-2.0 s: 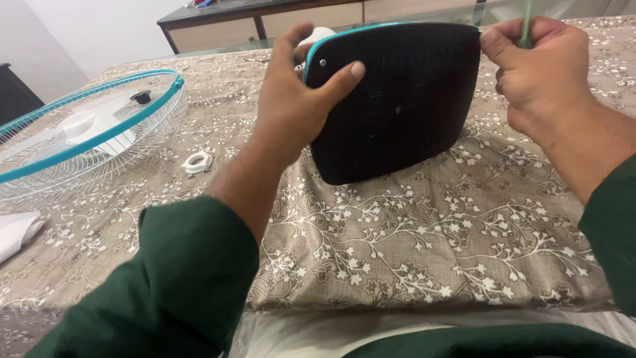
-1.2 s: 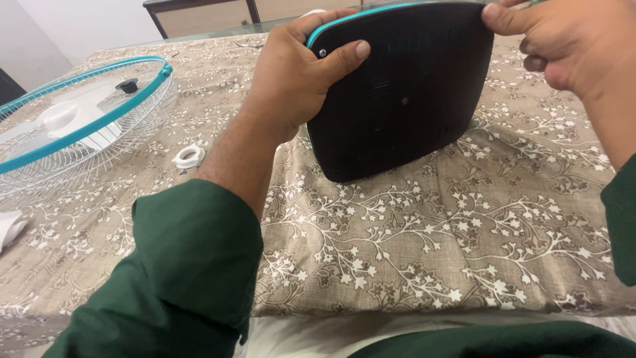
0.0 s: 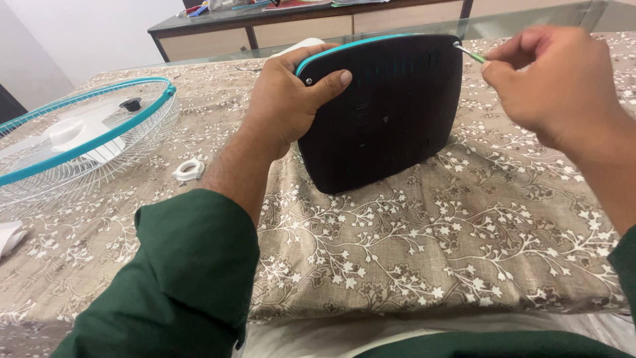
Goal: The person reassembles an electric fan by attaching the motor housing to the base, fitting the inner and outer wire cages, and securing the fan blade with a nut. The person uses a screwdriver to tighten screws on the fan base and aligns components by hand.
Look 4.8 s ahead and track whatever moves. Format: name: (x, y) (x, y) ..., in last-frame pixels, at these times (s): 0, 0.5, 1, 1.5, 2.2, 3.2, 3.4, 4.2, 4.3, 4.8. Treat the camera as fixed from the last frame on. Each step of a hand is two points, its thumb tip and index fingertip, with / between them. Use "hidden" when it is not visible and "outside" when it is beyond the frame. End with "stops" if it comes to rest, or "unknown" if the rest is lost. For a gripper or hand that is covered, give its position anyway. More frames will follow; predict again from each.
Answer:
green screwdriver: (480, 59) (483, 59) (490, 56) (480, 56) (493, 63) (482, 58) (488, 66) (480, 53) (491, 64) (444, 129)
fan body with black and teal base: (384, 114) (385, 117) (389, 116) (386, 114) (393, 112) (391, 109) (392, 110) (390, 110) (392, 110) (398, 106)
left hand: (349, 79)/(341, 54) (353, 79)/(345, 57) (357, 77)/(350, 55) (350, 84)/(340, 54) (349, 161)/(329, 96) (346, 158)/(332, 94) (344, 158)/(329, 95) (342, 160)/(328, 91) (343, 159)/(329, 90) (329, 166)/(315, 114)
right hand: (490, 71)/(496, 67) (493, 61)/(504, 61) (483, 73)/(510, 69) (476, 66)/(488, 71) (486, 52)/(492, 81) (494, 68)/(500, 81) (486, 53)/(479, 73) (492, 48)/(491, 66) (490, 52)/(481, 71) (425, 103)/(436, 135)

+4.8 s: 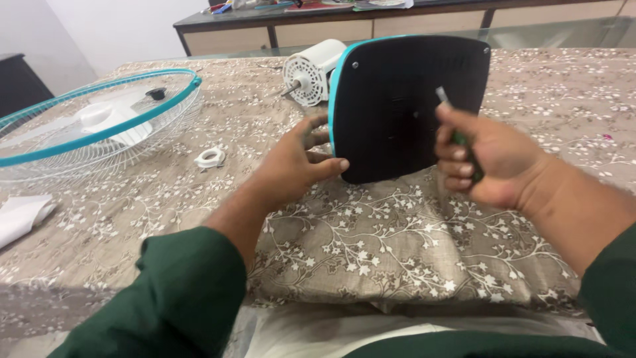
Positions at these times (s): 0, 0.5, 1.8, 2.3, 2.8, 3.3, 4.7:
green screwdriver: (458, 132) (311, 209) (279, 197) (298, 191) (416, 172) (560, 145) (381, 177)
small silver screw: hidden hidden hidden (241, 156) (380, 187) hidden (357, 188)
left hand: (345, 164)/(332, 114) (218, 188)/(211, 183) (226, 169)/(221, 166) (243, 158)/(239, 158) (372, 182)/(380, 193) (392, 186)/(394, 191) (352, 193)/(330, 146)
right hand: (441, 107)/(450, 138) (297, 235)/(311, 232) (275, 204)/(276, 197) (283, 212)/(292, 201) (382, 194)/(383, 194) (528, 171)/(541, 171) (364, 194)/(370, 192)

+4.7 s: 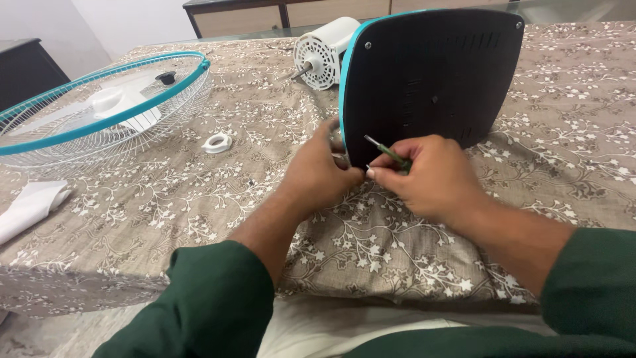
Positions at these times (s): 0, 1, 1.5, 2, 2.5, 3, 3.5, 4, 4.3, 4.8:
green screwdriver: (393, 156) (396, 146) (401, 138) (404, 178) (398, 175) (397, 177) (393, 174) (399, 187) (405, 189) (404, 189)
fan body with black and teal base: (431, 93) (437, 87) stops
left hand: (362, 172)/(340, 123) (359, 171)/(361, 134) (363, 168)/(362, 131) (365, 163)/(362, 139) (366, 162)/(360, 131) stops
right hand: (374, 173)/(381, 172) (368, 165)/(372, 168) (372, 164)/(386, 167) (406, 186)/(394, 182) (399, 186)/(390, 182) (396, 187)/(385, 178) (395, 180)/(409, 191) (394, 177)/(397, 199) (403, 180)/(398, 197) (397, 182)/(403, 191)

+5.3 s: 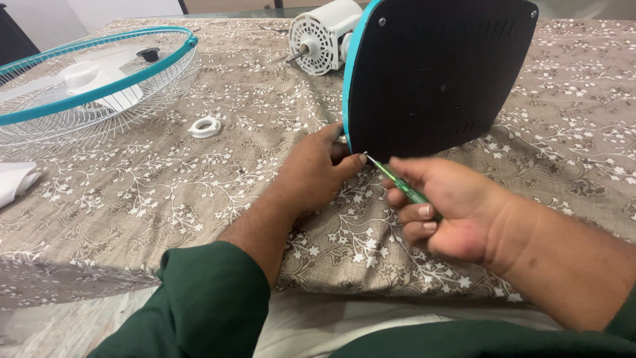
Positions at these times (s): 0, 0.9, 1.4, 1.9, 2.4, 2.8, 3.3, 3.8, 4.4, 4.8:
green screwdriver: (401, 186) (401, 186) (396, 186) (397, 186) (398, 186) (397, 188) (396, 188) (387, 169) (443, 174) (477, 173)
small silver screw: (240, 171) (240, 171) (240, 171) (240, 171) (240, 171) (240, 171) (240, 171) (240, 171) (240, 171) (291, 172)
left hand: (361, 161)/(356, 128) (359, 161)/(355, 126) (359, 161)/(354, 125) (360, 162)/(354, 124) (360, 162)/(354, 124) (359, 164)/(356, 128) (358, 162)/(354, 125) (364, 160)/(364, 126) (360, 163)/(351, 130) (248, 153)/(235, 134)
right hand: (391, 167)/(389, 184) (398, 173)/(389, 186) (391, 170)/(392, 184) (388, 166)/(389, 181) (384, 168)/(386, 176) (384, 170)/(382, 184) (384, 170)/(379, 185) (385, 164)/(385, 178) (431, 162)/(433, 172) (459, 188)/(475, 188)

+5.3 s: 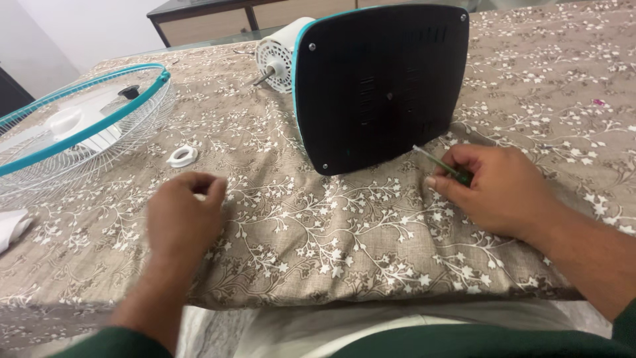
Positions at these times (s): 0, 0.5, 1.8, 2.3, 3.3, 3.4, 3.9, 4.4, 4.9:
green screwdriver: (450, 170) (463, 171) (492, 92) (480, 107) (477, 103) (478, 105) (498, 124) (529, 187) (554, 153)
small silver screw: (336, 187) (432, 177) (452, 120) (451, 128) (446, 129) (448, 128) stops
left hand: (225, 180)/(219, 181) (428, 167)/(431, 174) (340, 136)/(327, 126) (345, 136)/(334, 127) (345, 136)/(334, 126) (347, 136)/(335, 126) (349, 135)/(337, 128) (346, 137)/(336, 126) (348, 138)/(337, 132)
right hand: (430, 183)/(447, 184) (440, 185)/(440, 163) (465, 115)/(465, 111) (462, 140)/(464, 132) (452, 136)/(468, 134) (451, 134)/(470, 132) (473, 156)/(492, 154) (515, 217)/(524, 207) (510, 174)/(516, 160)

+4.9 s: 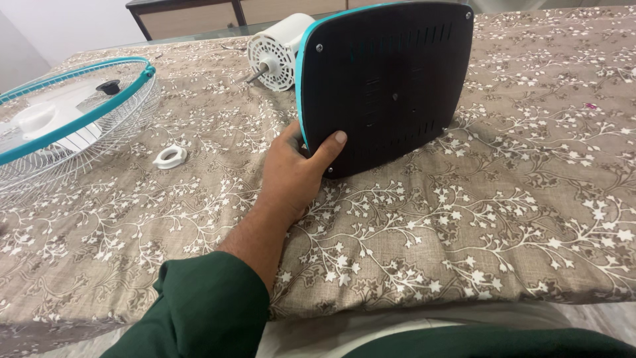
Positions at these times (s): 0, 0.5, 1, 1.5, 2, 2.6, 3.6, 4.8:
green screwdriver: (542, 158) (570, 121) (480, 147) (483, 150) (482, 142) (475, 139) (466, 132) (470, 128)
right hand: (500, 177)/(505, 164) (506, 155)/(509, 137) (487, 163)/(491, 152) (477, 158)/(482, 143) (465, 150)/(489, 135) (476, 149)/(493, 146) (473, 132)/(476, 146) (477, 137)/(492, 133)

